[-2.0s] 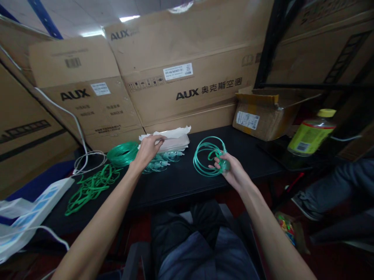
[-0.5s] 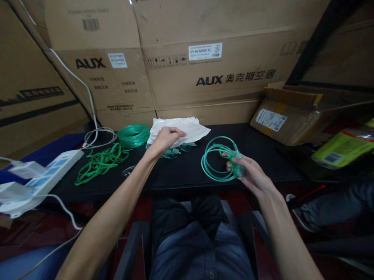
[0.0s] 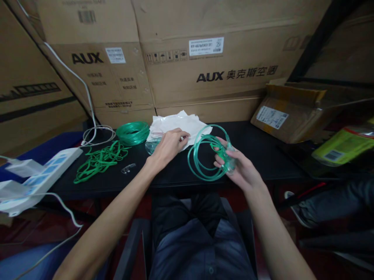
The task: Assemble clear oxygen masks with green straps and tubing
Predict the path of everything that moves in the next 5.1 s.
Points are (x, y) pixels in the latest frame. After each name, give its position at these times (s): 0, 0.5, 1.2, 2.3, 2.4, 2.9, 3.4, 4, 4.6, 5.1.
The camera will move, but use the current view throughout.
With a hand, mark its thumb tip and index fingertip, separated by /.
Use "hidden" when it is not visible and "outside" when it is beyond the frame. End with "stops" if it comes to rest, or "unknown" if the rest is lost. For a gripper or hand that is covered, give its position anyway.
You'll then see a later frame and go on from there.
oxygen mask with coiled green tubing: (211, 153) (205, 147) (203, 143) (185, 138) (184, 137) (183, 141) (218, 141) (233, 143) (229, 145) (228, 142)
white and clear packaging pouch: (181, 128) (180, 130) (183, 124) (175, 131) (174, 130) (180, 135) (222, 140) (237, 146) (233, 149) (231, 142)
left hand: (186, 139)/(190, 138) (192, 140)/(195, 136) (205, 145)/(205, 142) (205, 148)/(208, 144) (206, 149)/(209, 144) (220, 169)/(229, 162) (235, 179)/(250, 169) (235, 164)/(241, 149) (231, 164)/(237, 162) (232, 175)/(225, 169)
right hand: (225, 152)/(218, 140) (214, 142)/(216, 142) (219, 138)/(211, 137) (198, 159)/(199, 141) (197, 158)/(198, 142) unknown

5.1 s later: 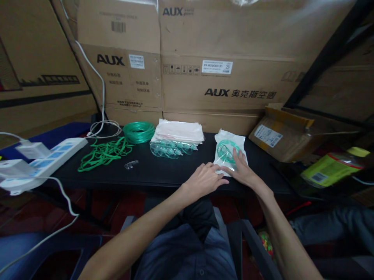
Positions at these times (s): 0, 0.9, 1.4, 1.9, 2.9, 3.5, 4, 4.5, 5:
oxygen mask with coiled green tubing: (227, 152) (238, 147) (244, 143) stops
white and clear packaging pouch: (230, 152) (241, 149) (247, 146) stops
clear oxygen mask: (188, 148) (188, 148) (188, 148) (182, 151) (183, 157) (188, 161) stops
left hand: (228, 182)/(222, 177) (223, 182)/(223, 184) (197, 195)/(194, 201) (160, 151)/(166, 145) (146, 150)/(150, 149) (136, 168)/(135, 162) (139, 166)/(141, 161) (141, 167)/(144, 164) (145, 167)/(145, 168)

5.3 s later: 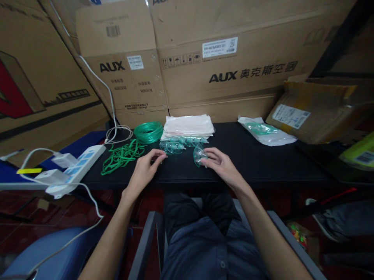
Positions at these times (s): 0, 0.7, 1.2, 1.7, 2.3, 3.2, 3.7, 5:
clear oxygen mask: (200, 156) (201, 156) (201, 156) (201, 158) (200, 162) stops
small metal nose clip: (164, 156) (179, 166) (183, 162) (186, 158) (188, 161) (191, 161) stops
left hand: (166, 157)/(166, 157) (180, 166)/(181, 159) (185, 165)/(185, 165) (188, 160)/(186, 157) (192, 164)/(191, 158) (191, 163)/(193, 158) (191, 162)/(192, 158) (192, 166)/(192, 161)
right hand: (202, 161)/(203, 153) (203, 159)/(202, 152) (203, 158)/(201, 152) (203, 159)/(200, 153) (201, 163)/(199, 158) stops

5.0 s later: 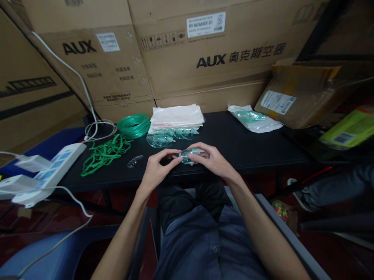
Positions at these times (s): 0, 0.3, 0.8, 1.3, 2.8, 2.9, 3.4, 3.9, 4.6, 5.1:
clear oxygen mask: (190, 156) (190, 157) (190, 157) (191, 157) (190, 146) stops
small metal nose clip: (179, 155) (179, 155) (181, 156) (180, 155) (185, 143) stops
left hand: (181, 159)/(181, 153) (182, 159)/(180, 152) (181, 161)/(181, 155) (182, 160)/(181, 153) (183, 142)/(185, 142) (183, 142)/(186, 142) (184, 142)/(185, 141) (188, 146)/(186, 142) (183, 142)/(187, 141) (184, 141)/(185, 141)
right hand: (189, 157)/(188, 153) (189, 158)/(188, 153) (190, 161)/(188, 153) (187, 159)/(186, 153) (185, 149)/(190, 141) (186, 148)/(190, 140) (186, 147)/(190, 144) (186, 147)/(191, 147) (189, 145)/(189, 143) (188, 146)/(188, 144)

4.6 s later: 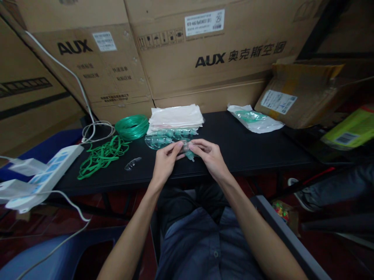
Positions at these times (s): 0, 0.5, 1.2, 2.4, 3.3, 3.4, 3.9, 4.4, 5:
left hand: (182, 144)/(186, 143) (183, 143)/(184, 142) (186, 147)/(187, 144) (185, 147)/(184, 144) (189, 150)/(189, 144) (188, 149)/(186, 147) (183, 145)/(186, 148) (186, 148)/(185, 146) (185, 148)/(181, 152)
right hand: (188, 147)/(188, 145) (188, 148)/(188, 146) (192, 147)/(188, 146) (190, 148)/(187, 147) (194, 149)/(193, 151) (194, 148)/(193, 150) (186, 155)/(187, 142) (190, 151)/(186, 144) (187, 155)/(183, 144)

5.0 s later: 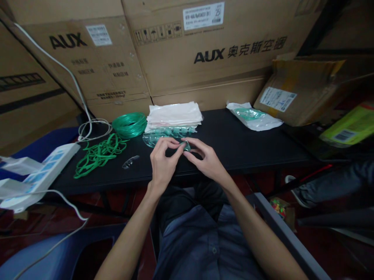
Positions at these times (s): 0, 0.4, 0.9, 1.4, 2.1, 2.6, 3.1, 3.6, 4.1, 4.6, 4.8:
clear oxygen mask: (186, 147) (187, 147) (187, 148) (188, 150) (186, 153) (189, 148) (190, 151) (180, 155) (180, 157) (182, 154) (185, 151)
green elastic strap: hidden hidden hidden hidden hidden hidden hidden hidden (106, 144) (89, 91) (137, 92)
left hand: (184, 146)/(179, 150) (185, 149)/(183, 153) (185, 148)/(186, 142) (185, 148)/(188, 144) (185, 147)/(188, 145) (184, 146)/(186, 144) (186, 147)/(187, 146) (174, 143)/(177, 143) (107, 134)/(104, 136) (64, 40)/(58, 41) (82, 20)/(90, 30)
right hand: (185, 153)/(181, 142) (190, 149)/(181, 142) (191, 150)/(182, 144) (192, 150)/(183, 145) (191, 150)/(182, 146) (188, 151)/(182, 144) (187, 153)/(182, 149) (181, 158)/(180, 151) (182, 157)/(179, 152) (184, 153)/(183, 150) (188, 149)/(186, 147)

